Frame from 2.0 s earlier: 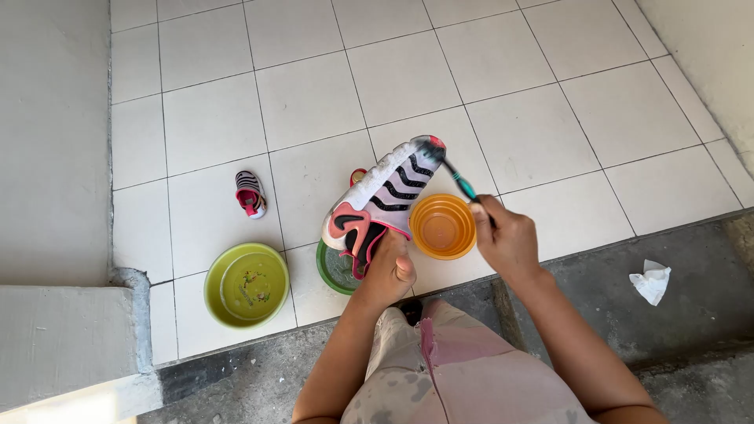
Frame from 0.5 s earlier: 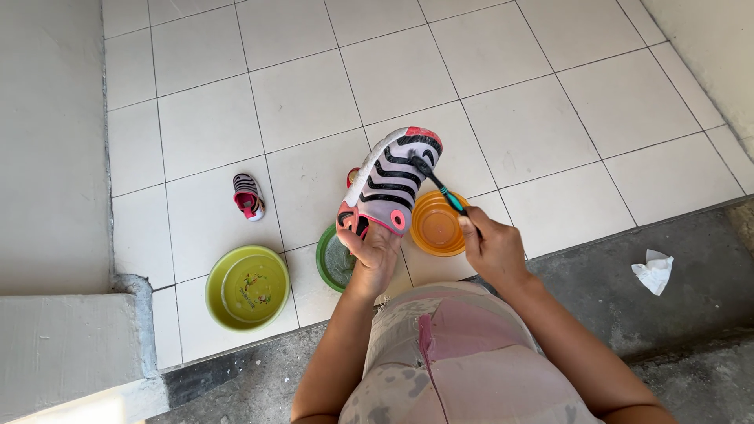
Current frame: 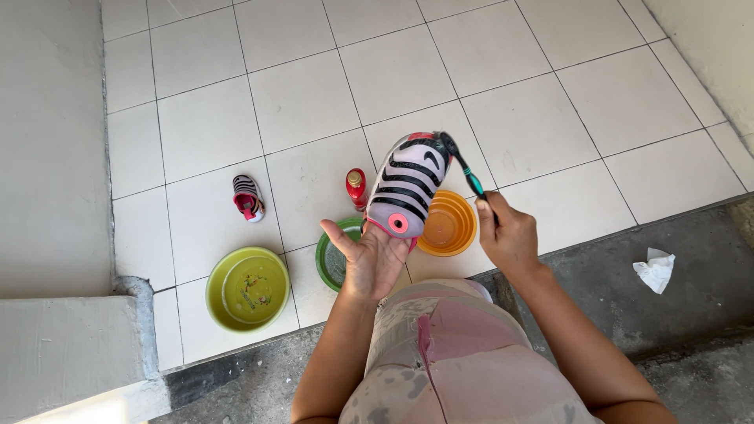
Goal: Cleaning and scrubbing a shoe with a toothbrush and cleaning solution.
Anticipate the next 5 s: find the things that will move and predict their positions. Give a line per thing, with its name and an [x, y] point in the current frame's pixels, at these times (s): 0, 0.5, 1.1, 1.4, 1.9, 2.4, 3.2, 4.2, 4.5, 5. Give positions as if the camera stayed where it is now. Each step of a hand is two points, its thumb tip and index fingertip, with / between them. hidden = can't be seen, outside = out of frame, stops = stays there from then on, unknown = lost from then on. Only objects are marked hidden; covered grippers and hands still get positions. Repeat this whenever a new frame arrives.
pink and black striped child's sneaker: [408, 186] [401, 184] [391, 177] [401, 180] [392, 186] [407, 193] [394, 189] [376, 187] [387, 175] [412, 178]
black and teal toothbrush: [469, 174] [448, 198] [443, 202] [430, 193] [453, 198] [443, 190] [448, 189] [442, 206] [455, 206] [440, 203]
left hand: [319, 226]/[400, 188] [304, 223]/[388, 189] [292, 224]/[377, 183] [303, 229]/[385, 188] [319, 241]/[390, 199] [384, 257]/[419, 210] [399, 260]/[415, 204] [391, 260]/[395, 200] [312, 239]/[383, 190] [311, 221]/[398, 190]
right hand: [479, 202]/[480, 203] [464, 221]/[466, 220] [461, 221]/[465, 215] [452, 216]/[456, 209] [477, 217]/[477, 206] [468, 211]/[466, 200] [466, 215]/[467, 205] [462, 228]/[462, 218] [477, 227]/[474, 220] [462, 217]/[459, 215]

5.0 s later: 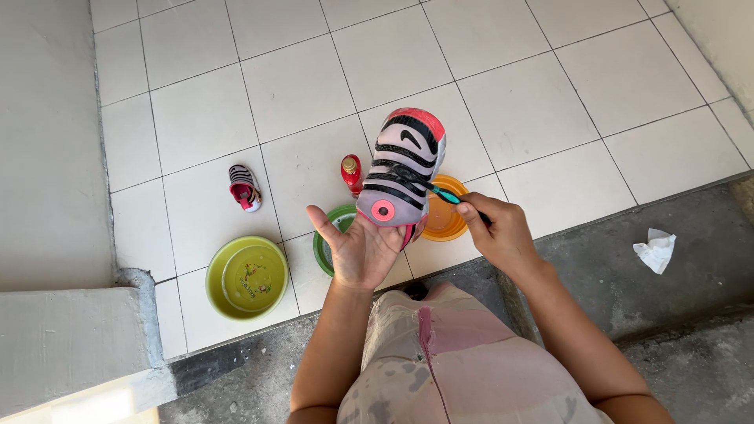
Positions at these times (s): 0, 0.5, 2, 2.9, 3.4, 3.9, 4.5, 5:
pink and black striped child's sneaker: [402, 170] [395, 168] [408, 190] [399, 155] [346, 140] stops
black and teal toothbrush: [436, 191] [432, 189] [468, 163] [432, 157] [422, 160] [409, 144] [375, 174] [403, 167]
red cleaning solution bottle: [351, 174] [351, 174] [351, 174] [351, 174] [342, 91] [336, 84] [330, 87] [324, 77]
gold bottle cap: [350, 163] [350, 163] [350, 163] [350, 163] [351, 127] [367, 133] [366, 111] [368, 105]
left hand: [305, 214]/[392, 179] [298, 212]/[384, 175] [379, 215]/[386, 209] [352, 202]/[362, 205] [341, 165]/[368, 170] [354, 169]/[367, 177] [363, 173]/[361, 188] [363, 167]/[349, 191]
right hand: [459, 205]/[456, 203] [453, 203]/[455, 206] [442, 215]/[456, 201] [417, 189]/[429, 181] [405, 181]/[420, 184] [395, 151]/[398, 158] [387, 185]/[386, 166] [388, 170]/[397, 182]

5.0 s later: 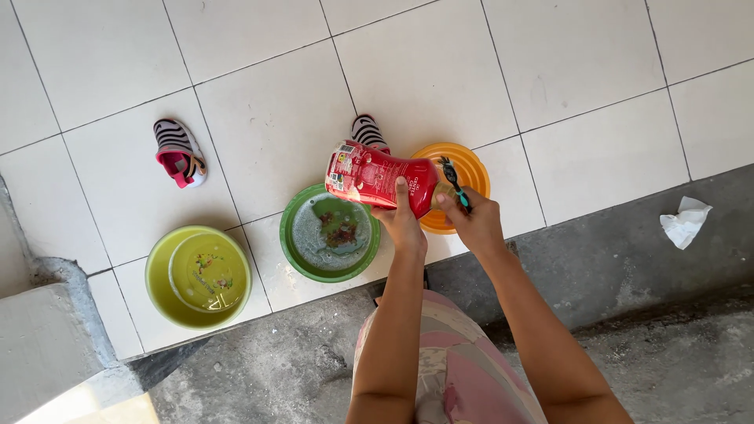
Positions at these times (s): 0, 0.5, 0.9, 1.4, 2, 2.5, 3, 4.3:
black and teal toothbrush: [457, 188] [480, 205] [524, 185] [535, 189] [536, 191] [493, 189] [470, 185] [449, 174]
red cleaning solution bottle: [379, 179] [389, 181] [394, 171] [398, 166] [414, 173] [425, 174] [416, 176] [398, 169]
gold bottle cap: [444, 196] [479, 200] [512, 198] [529, 201] [536, 201] [510, 204] [526, 195] [486, 178]
left hand: [400, 181]/[376, 190] [398, 180]/[379, 191] [414, 183]/[374, 183] [417, 183]/[373, 181] [407, 179]/[389, 178] [409, 178]/[395, 179] [413, 179]/[393, 186] [415, 172]/[387, 185]
right hand: [438, 198]/[446, 203] [468, 216]/[476, 186] [490, 214]/[511, 192] [499, 217]/[522, 198] [499, 219]/[522, 201] [464, 225]/[478, 199] [467, 216]/[477, 182] [443, 184]/[466, 172]

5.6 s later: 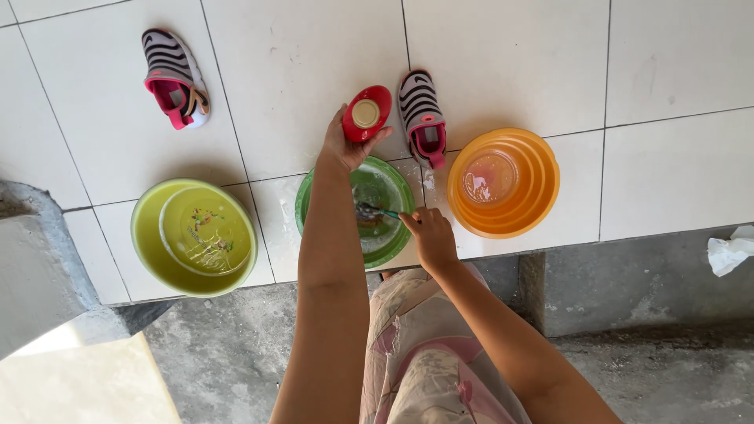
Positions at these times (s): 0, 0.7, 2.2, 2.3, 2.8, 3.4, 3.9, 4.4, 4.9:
pink and black striped child's sneaker: [423, 118] [423, 118] [336, 184] [319, 216] [313, 280] [363, 294] [369, 292] [353, 331] [348, 364]
black and teal toothbrush: [386, 213] [514, 171] [422, 199] [414, 197] [455, 250] [489, 284] [500, 288] [472, 414] outside
red cleaning solution bottle: [366, 117] [381, 107] [381, 107] [381, 107] [381, 107] [381, 107] hidden hidden hidden
gold bottle cap: [366, 113] [380, 102] [380, 102] [380, 102] [380, 102] [380, 102] hidden hidden hidden
left hand: [344, 103]/[370, 108] [338, 139]/[347, 140] [293, 234]/[333, 190] [273, 262]/[313, 212] [244, 380]/[295, 277] [334, 395]/[357, 324] [440, 393]/[408, 355] outside/[338, 378] outside/[324, 420]
right hand: [417, 231]/[402, 214] [530, 191]/[524, 178] [438, 205]/[435, 201] [431, 202]/[428, 198] [471, 268]/[465, 260] [501, 298]/[483, 291] [510, 313]/[498, 283] outside/[484, 413] outside

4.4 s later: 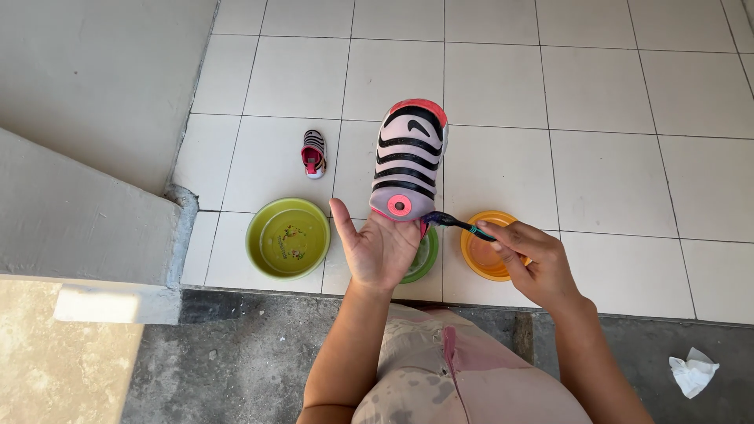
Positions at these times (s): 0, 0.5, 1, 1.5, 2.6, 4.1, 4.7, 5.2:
pink and black striped child's sneaker: [409, 163] [410, 154] [416, 135] [400, 118] [392, 82] [384, 86] [391, 72] [372, 65]
black and teal toothbrush: [474, 230] [470, 214] [432, 201] [447, 182] [424, 170] [467, 148] [466, 150] [435, 165]
left hand: [329, 201]/[402, 168] [322, 193]/[401, 156] [332, 182]/[406, 143] [328, 168]/[382, 125] [322, 150]/[374, 95] [326, 210]/[404, 115] [311, 198]/[392, 95] [296, 197]/[371, 84]
right hand: [491, 244]/[481, 221] [498, 226]/[479, 205] [475, 216]/[452, 193] [482, 200]/[450, 177] [476, 180]/[442, 161] [502, 163]/[477, 144] [498, 167]/[473, 145] [484, 174]/[449, 157]

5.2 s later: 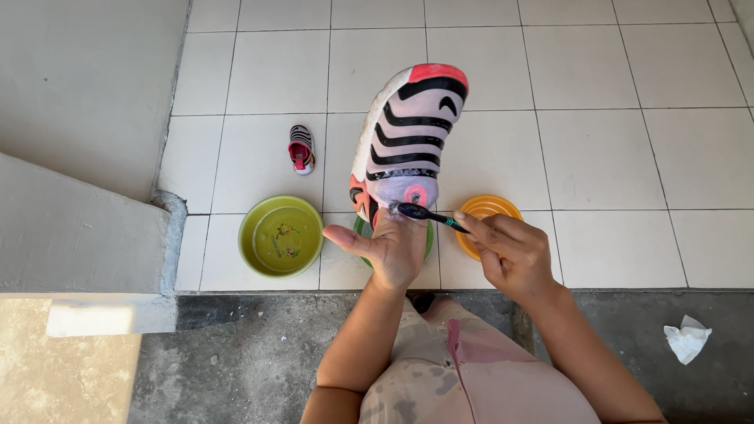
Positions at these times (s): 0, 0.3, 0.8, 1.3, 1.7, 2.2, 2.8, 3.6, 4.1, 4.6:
pink and black striped child's sneaker: [408, 141] [408, 139] [429, 140] [418, 139] [425, 140] [427, 138] [426, 147] [437, 148] [431, 152] [421, 172]
black and teal toothbrush: [448, 220] [453, 219] [454, 214] [466, 220] [469, 218] [459, 216] [470, 223] [473, 216] [480, 213] [481, 202]
left hand: [328, 232]/[404, 157] [327, 229]/[396, 154] [333, 224]/[408, 154] [327, 217]/[407, 151] [346, 193]/[405, 150] [362, 181]/[410, 160] [357, 182]/[410, 157] [342, 196]/[423, 164] [355, 240]/[426, 173] [474, 276]/[470, 191]
right hand: [488, 236]/[461, 210] [487, 228]/[467, 210] [492, 222]/[464, 203] [502, 227]/[479, 209] [503, 225]/[476, 207] [503, 224]/[478, 204] [505, 230]/[484, 209] [508, 227]/[488, 205] [497, 229]/[487, 204] [529, 220]/[498, 193]

